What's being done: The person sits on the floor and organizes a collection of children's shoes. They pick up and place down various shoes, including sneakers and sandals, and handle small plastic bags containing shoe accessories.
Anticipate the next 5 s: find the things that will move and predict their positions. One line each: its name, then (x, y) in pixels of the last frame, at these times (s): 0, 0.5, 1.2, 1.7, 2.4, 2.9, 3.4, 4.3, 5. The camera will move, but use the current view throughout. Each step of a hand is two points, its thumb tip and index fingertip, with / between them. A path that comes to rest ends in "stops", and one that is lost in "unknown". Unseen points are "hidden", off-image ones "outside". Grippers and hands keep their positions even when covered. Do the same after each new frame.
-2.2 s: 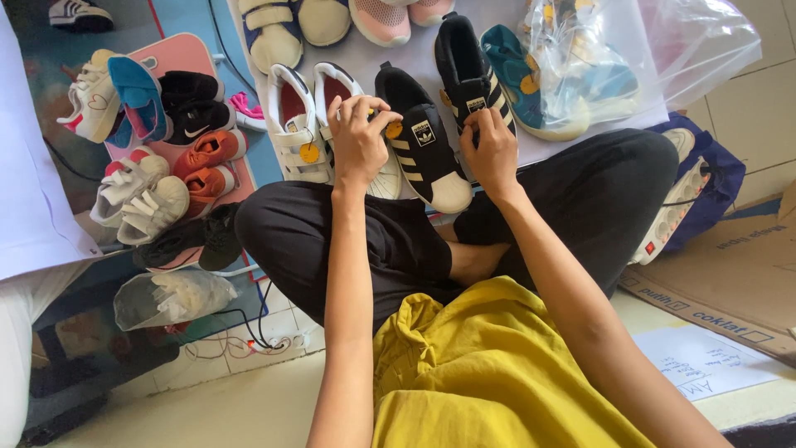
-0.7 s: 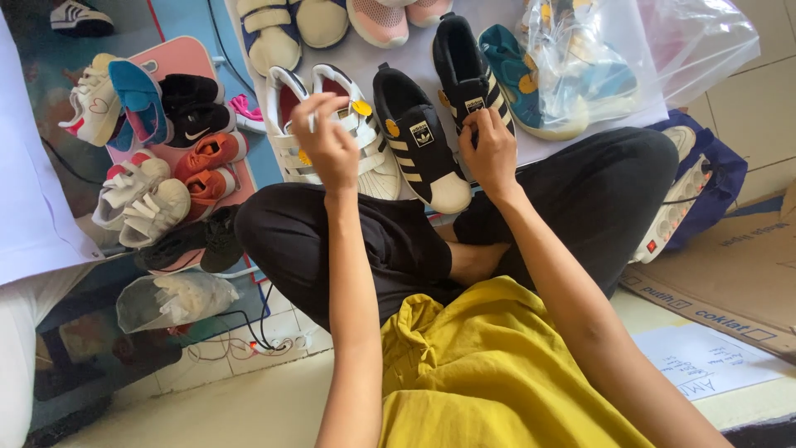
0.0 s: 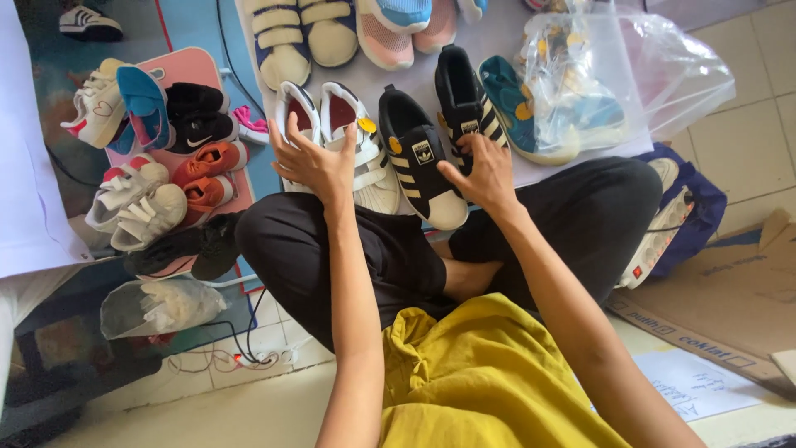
clear plastic bag of tags: (609, 77) (609, 77) (609, 77) (609, 77) (609, 77) (609, 77) (596, 51) (693, 65) (636, 58)
black Adidas slip-on shoe: (420, 156) (421, 159) (419, 153) (420, 136) (415, 135) (419, 128) (426, 132) stops
left hand: (353, 122)/(292, 112) (351, 124)/(299, 118) (351, 128)/(305, 119) (354, 128)/(308, 120) (456, 196)/(456, 168) (456, 193)/(454, 162) (457, 193)/(453, 167) (452, 191)/(457, 166) (438, 119)/(452, 86)
right hand: (439, 166)/(461, 144) (436, 173)/(456, 168) (432, 169)/(450, 169) (427, 156)/(451, 154) (447, 173)/(459, 174) (543, 155)/(590, 146) (553, 91)/(570, 83) (628, 88)/(632, 74) (626, 96)/(620, 79)

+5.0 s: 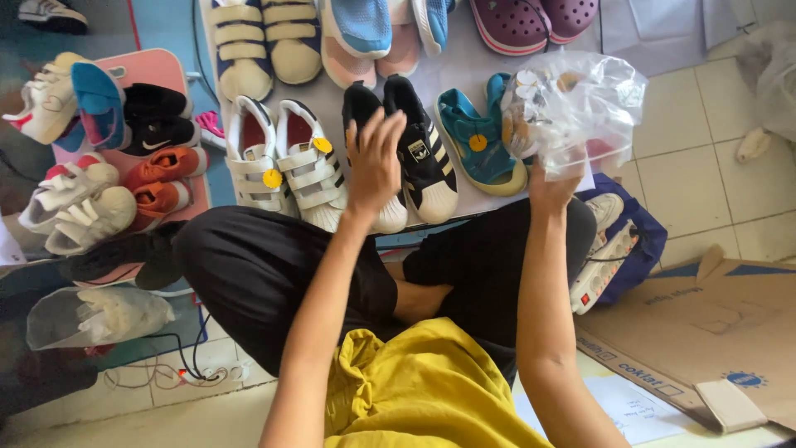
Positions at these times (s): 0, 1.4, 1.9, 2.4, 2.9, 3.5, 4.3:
clear plastic bag of tags: (575, 109) (570, 106) (585, 97) (549, 89) (568, 93) stops
round yellow tag: hidden hidden hidden (396, 145) (394, 151) (422, 149) (412, 159)
left hand: (394, 146)/(408, 117) (391, 118)/(395, 110) (399, 134)/(398, 126) (396, 126)/(397, 124) (383, 153)/(386, 139) (413, 154)/(417, 145) (388, 120)/(395, 126)
right hand: (567, 142)/(563, 126) (556, 141)/(548, 127) (548, 131)/(541, 121) (556, 154)/(557, 136) (472, 192)/(465, 187) (427, 159)/(428, 143) (422, 162)/(426, 150)

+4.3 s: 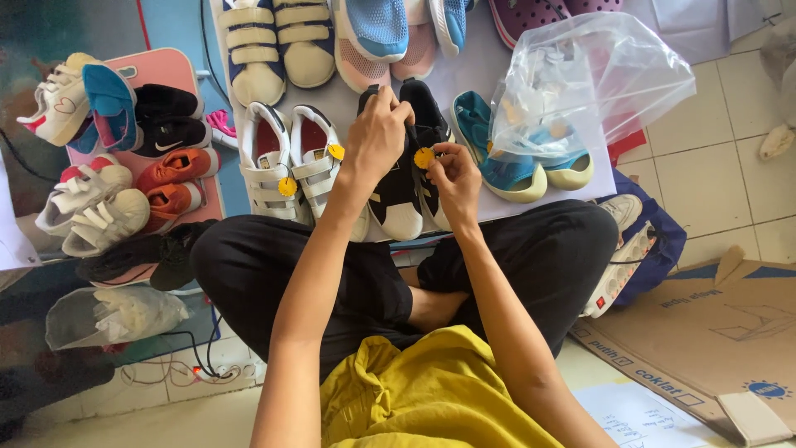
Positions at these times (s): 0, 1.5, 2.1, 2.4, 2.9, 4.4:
left hand: (398, 118)/(405, 124) (428, 105)/(426, 95) (382, 116)/(389, 116) (342, 157)/(357, 142) (353, 157)/(366, 130) (291, 189)/(264, 164)
right hand: (433, 161)/(438, 149) (418, 179)/(415, 153) (423, 183)/(428, 163) (427, 182)/(431, 165) (429, 183)/(430, 171) (427, 204)/(452, 170)

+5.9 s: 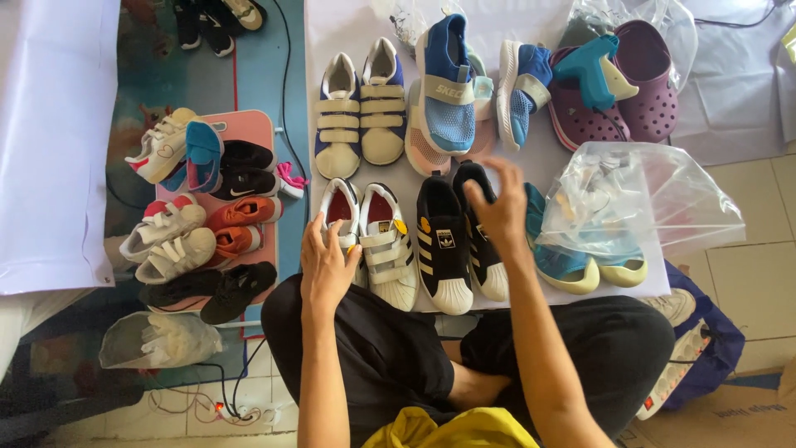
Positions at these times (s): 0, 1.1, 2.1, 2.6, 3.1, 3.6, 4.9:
blue mesh Skechers shoe: (446, 87) (446, 87) (446, 87) (459, 85) (431, 84) (423, 104) (440, 88)
blue mesh Skechers shoe: (524, 91) (510, 91) (504, 94) (510, 91) (496, 64) (472, 82) (487, 70)
right hand: (466, 185)/(483, 163) (462, 136)/(463, 127) (438, 155)/(455, 135) (453, 146)/(475, 124) (435, 154)/(452, 139) (437, 171)/(449, 152) (453, 154)/(471, 143)

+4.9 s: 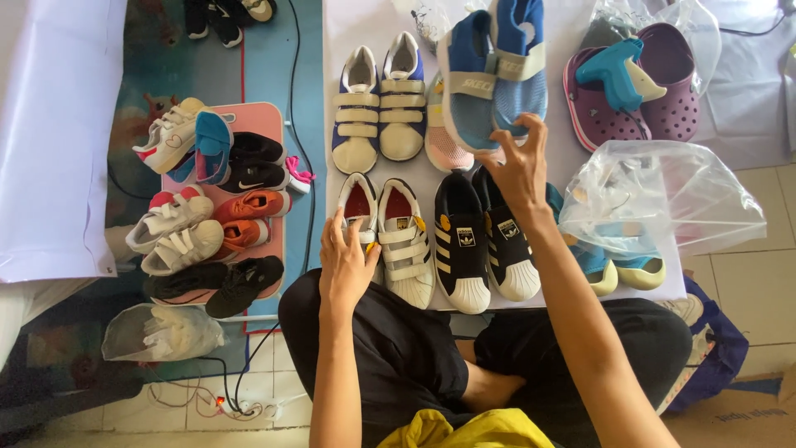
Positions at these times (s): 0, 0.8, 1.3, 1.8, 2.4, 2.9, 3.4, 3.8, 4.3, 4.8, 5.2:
blue mesh Skechers shoe: (469, 85) (531, 82) (529, 90) stops
blue mesh Skechers shoe: (520, 67) (571, 83) (565, 96) stops
left hand: (379, 248)/(361, 222) (378, 246)/(362, 220) (379, 247)/(362, 222) (380, 247)/(363, 222) (375, 253)/(357, 216) (378, 257)/(357, 215) (377, 264)/(358, 216) (377, 263)/(361, 221) (392, 272)/(343, 227) (429, 283)/(364, 244) (441, 282)/(374, 252)
right hand: (477, 153)/(496, 142) (503, 151)/(529, 142) (516, 169)/(542, 144) (406, 219)/(401, 197) (368, 240)/(370, 212) (362, 240)/(370, 226) (363, 238)/(371, 227) (362, 238)/(372, 227) (360, 238)/(373, 226) (374, 177)/(384, 156) (347, 108)/(366, 73)

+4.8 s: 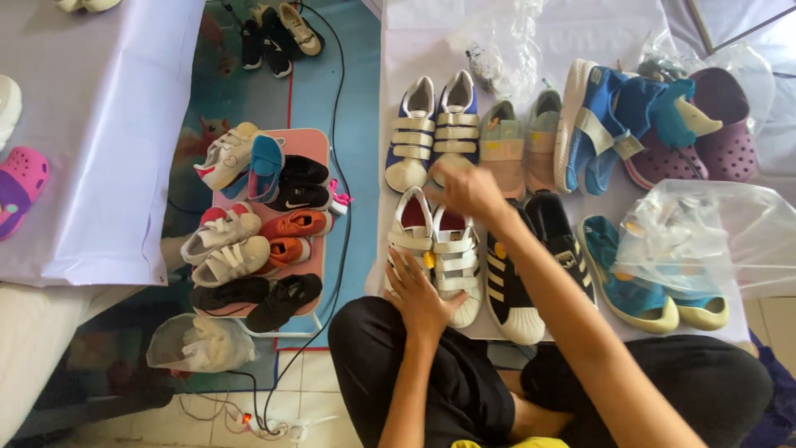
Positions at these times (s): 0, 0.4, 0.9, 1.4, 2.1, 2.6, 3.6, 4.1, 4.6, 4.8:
clear plastic bag of tags: (709, 236) (709, 236) (709, 236) (709, 236) (709, 236) (709, 236) (709, 236) (668, 204) (677, 220) (681, 215)
pair of white sneakers with red lining: (432, 256) (424, 246) (425, 248) (425, 220) (435, 120) (434, 136) stops
pair of blue and white velcro sneakers: (434, 132) (421, 124) (423, 119) (513, 67) (478, 193) (426, 238) (436, 238) stops
left hand: (467, 297)/(408, 254) (478, 298)/(415, 263) (479, 298)/(417, 263) (472, 267)/(417, 229) (414, 172)/(403, 158) (366, 209)/(377, 210) (364, 203)/(363, 191) (407, 230)/(410, 219) (652, 234)/(673, 199) (663, 227)/(647, 169)
right hand: (423, 190)/(434, 172) (398, 128)/(417, 99) (398, 126)/(413, 95) (487, 81)/(531, 42) (451, 227)/(479, 194) (401, 255)/(422, 229) (694, 278)/(690, 258) (643, 203)/(645, 196) (647, 241)/(647, 240) (650, 241)/(650, 240)

